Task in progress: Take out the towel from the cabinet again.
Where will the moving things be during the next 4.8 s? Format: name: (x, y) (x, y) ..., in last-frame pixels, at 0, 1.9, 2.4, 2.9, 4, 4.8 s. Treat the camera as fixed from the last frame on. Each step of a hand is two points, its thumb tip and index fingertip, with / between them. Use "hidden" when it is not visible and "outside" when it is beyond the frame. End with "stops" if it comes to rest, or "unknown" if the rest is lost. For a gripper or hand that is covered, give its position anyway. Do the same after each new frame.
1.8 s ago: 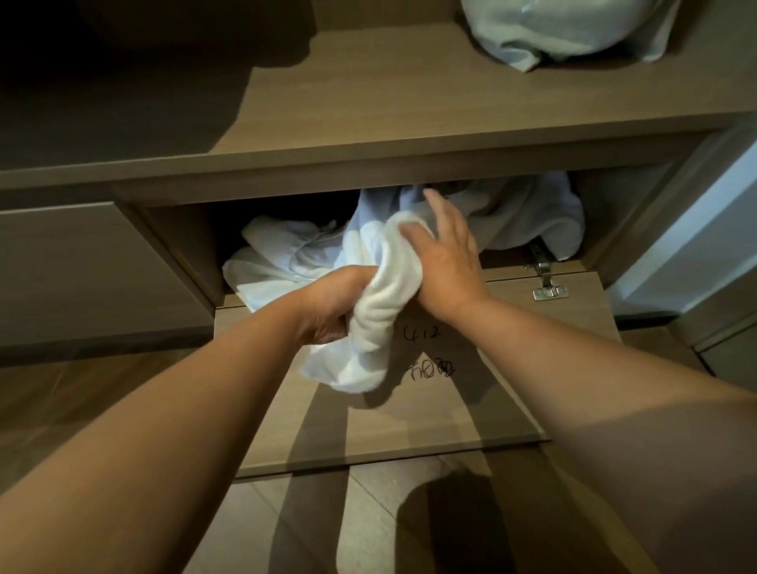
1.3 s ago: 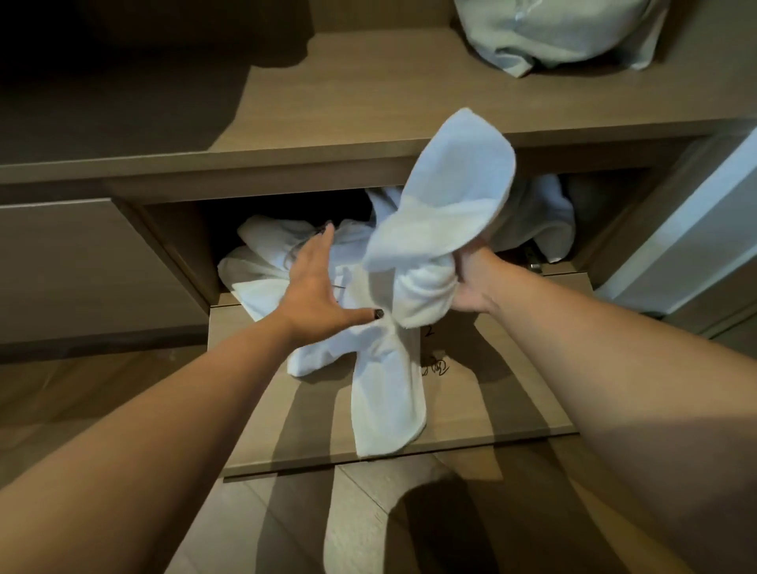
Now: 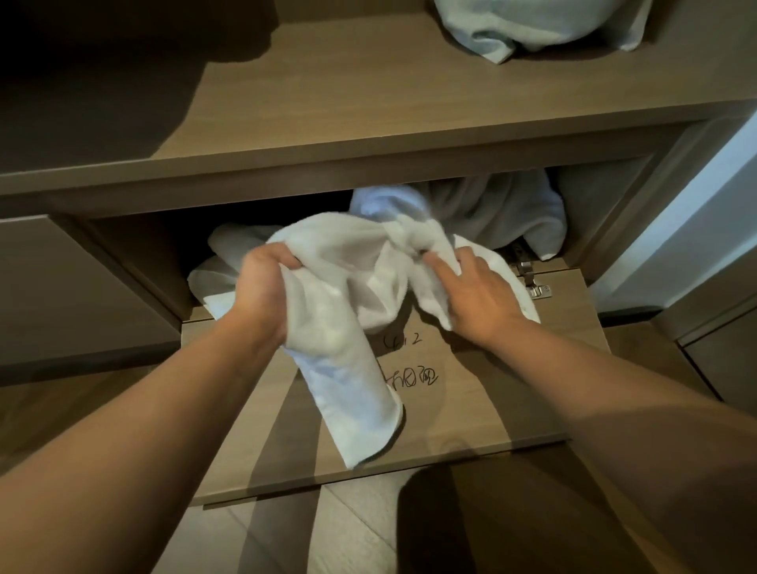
white towel: (337, 308) hidden (226, 354) (269, 334) (319, 288) (330, 313)
white towel: (479, 263) (476, 382) (481, 373) (465, 428) (479, 391) (388, 221)
right hand: (455, 307)/(428, 252) (398, 295)/(436, 244) (485, 296)/(498, 276) (350, 287)/(303, 301) (457, 349)/(513, 321) (386, 267)/(413, 172)

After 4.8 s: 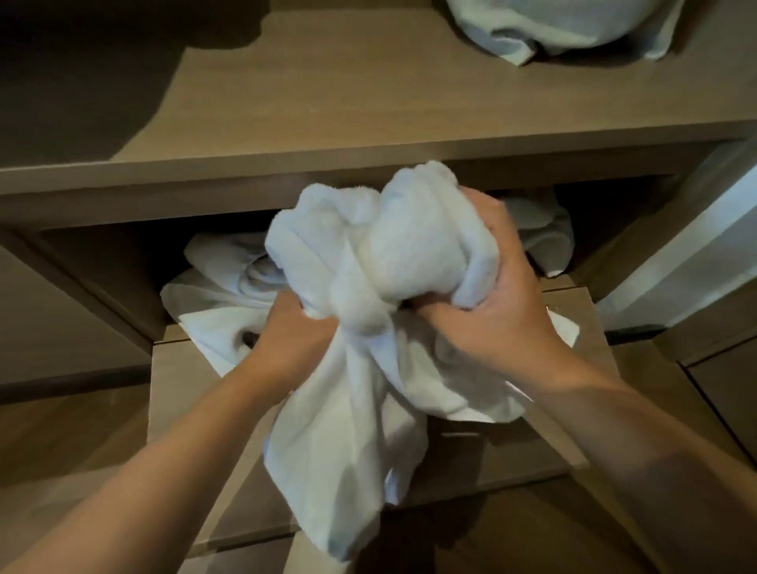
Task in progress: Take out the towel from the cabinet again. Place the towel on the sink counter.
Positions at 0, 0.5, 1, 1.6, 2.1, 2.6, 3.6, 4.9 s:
white towel: (331, 349) (317, 409) (106, 316) hidden hidden hidden hidden hidden
white towel: (432, 266) (366, 328) (430, 282) hidden hidden hidden hidden hidden
left hand: (348, 300)/(346, 294) (304, 345)/(320, 334) (69, 178)/(98, 218) unknown
right hand: (402, 300)/(442, 192) (352, 349)/(372, 286) (404, 367)/(407, 296) unknown

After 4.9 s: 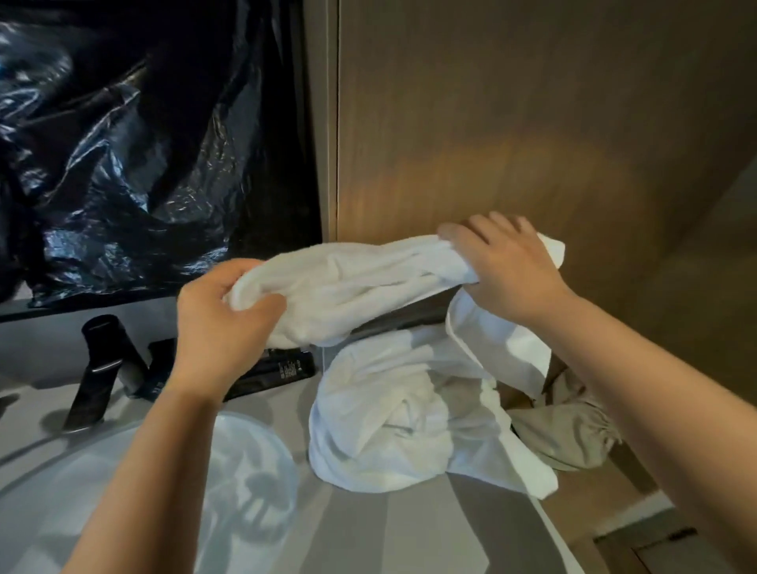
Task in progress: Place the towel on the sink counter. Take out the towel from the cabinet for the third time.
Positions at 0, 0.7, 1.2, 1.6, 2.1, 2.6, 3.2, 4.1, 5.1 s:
white towel: (390, 282) (407, 374) (416, 374) (416, 374) (416, 374) (416, 374) hidden hidden hidden
white towel: hidden hidden hidden hidden hidden hidden outside (485, 545) outside
left hand: (274, 299)/(287, 269) (370, 412)/(380, 366) (396, 400)/(395, 347) (579, 486)/(557, 421) outside/(703, 566) outside outside outside/(461, 572) outside
right hand: (479, 276)/(450, 229) (420, 397)/(422, 347) (454, 417)/(451, 349) (603, 497)/(573, 419) outside/(700, 547) outside outside outside/(521, 563) outside/(521, 571)

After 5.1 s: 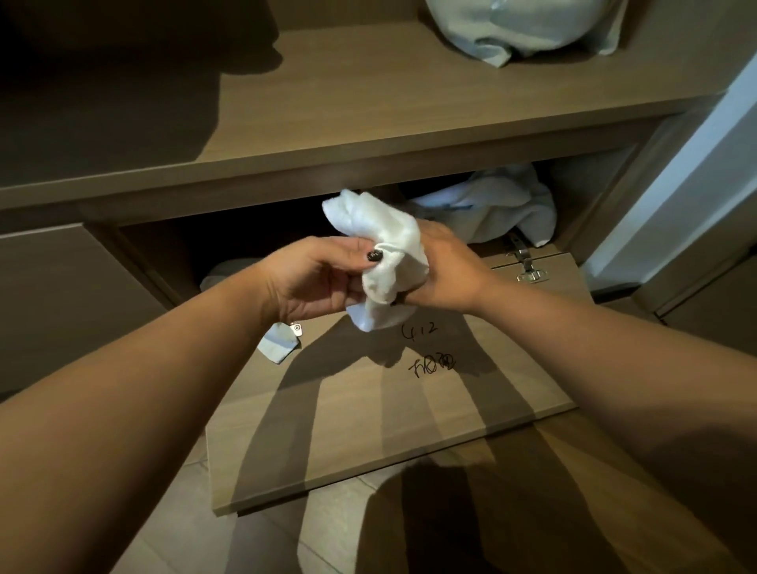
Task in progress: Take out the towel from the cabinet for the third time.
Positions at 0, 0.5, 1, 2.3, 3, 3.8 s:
white towel: (384, 254) (432, 267) (604, 241) (529, 341) (519, 398) (543, 400)
white towel: (473, 213) (473, 213) (473, 213) (396, 266) (396, 271) (421, 360)
left hand: (377, 268)/(399, 263) (393, 247)/(403, 224) (576, 344)/(567, 328) (442, 271)/(408, 243) (355, 283)/(351, 277) (393, 289)/(381, 257)
right hand: (393, 294)/(390, 237) (469, 259)/(474, 252) (647, 211)/(637, 178) (548, 314)/(568, 282) (505, 382)/(496, 295) (538, 379)/(510, 296)

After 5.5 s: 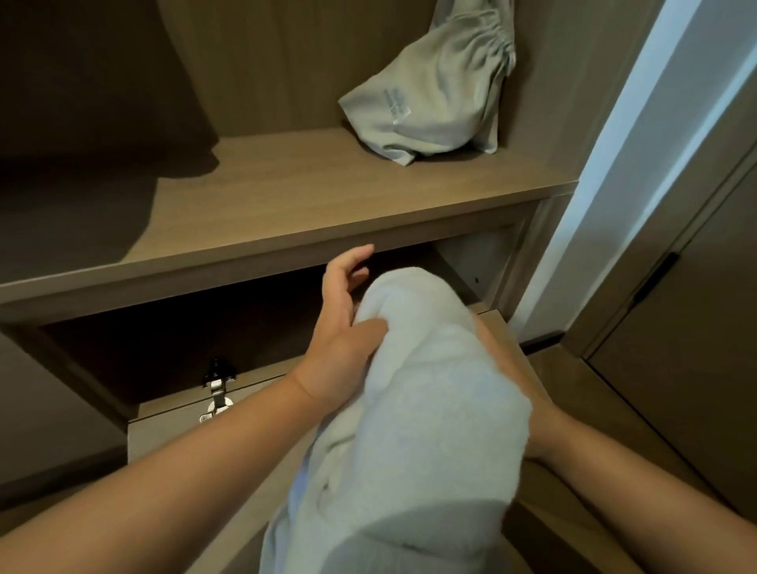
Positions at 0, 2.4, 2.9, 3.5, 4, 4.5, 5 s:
white towel: hidden hidden (505, 414) hidden hidden (402, 366) (396, 329)
white towel: (414, 426) hidden (579, 305) hidden hidden (555, 354) (556, 288)
wooden flip-down cabinet door: (266, 473) (286, 442) (306, 376) hidden hidden (302, 325) (300, 307)
left hand: (398, 327)/(382, 253) (391, 370)/(403, 333) (377, 305)/(367, 298) unknown

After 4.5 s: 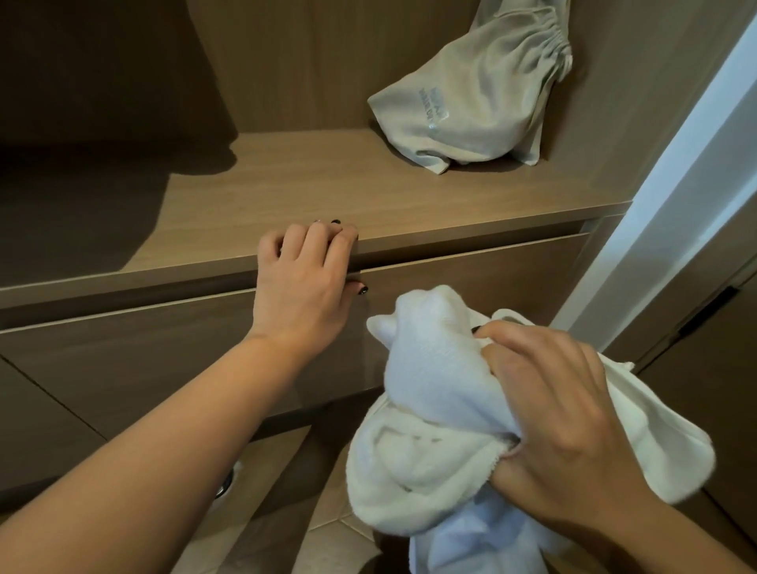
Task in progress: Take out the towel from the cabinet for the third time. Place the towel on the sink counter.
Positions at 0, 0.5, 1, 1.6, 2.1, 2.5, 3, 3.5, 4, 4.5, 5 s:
white towel: (444, 420) (437, 358) hidden hidden hidden hidden hidden hidden hidden hidden hidden
white towel: (651, 432) (664, 352) hidden hidden hidden hidden hidden hidden hidden hidden hidden
wooden flip-down cabinet door: (319, 349) (320, 331) (323, 175) (323, 175) hidden hidden hidden hidden hidden hidden hidden
left hand: (349, 284)/(338, 231) (343, 290)/(344, 230) (302, 190)/(326, 141) unknown
right hand: (475, 404)/(480, 348) (458, 373)/(481, 302) unknown

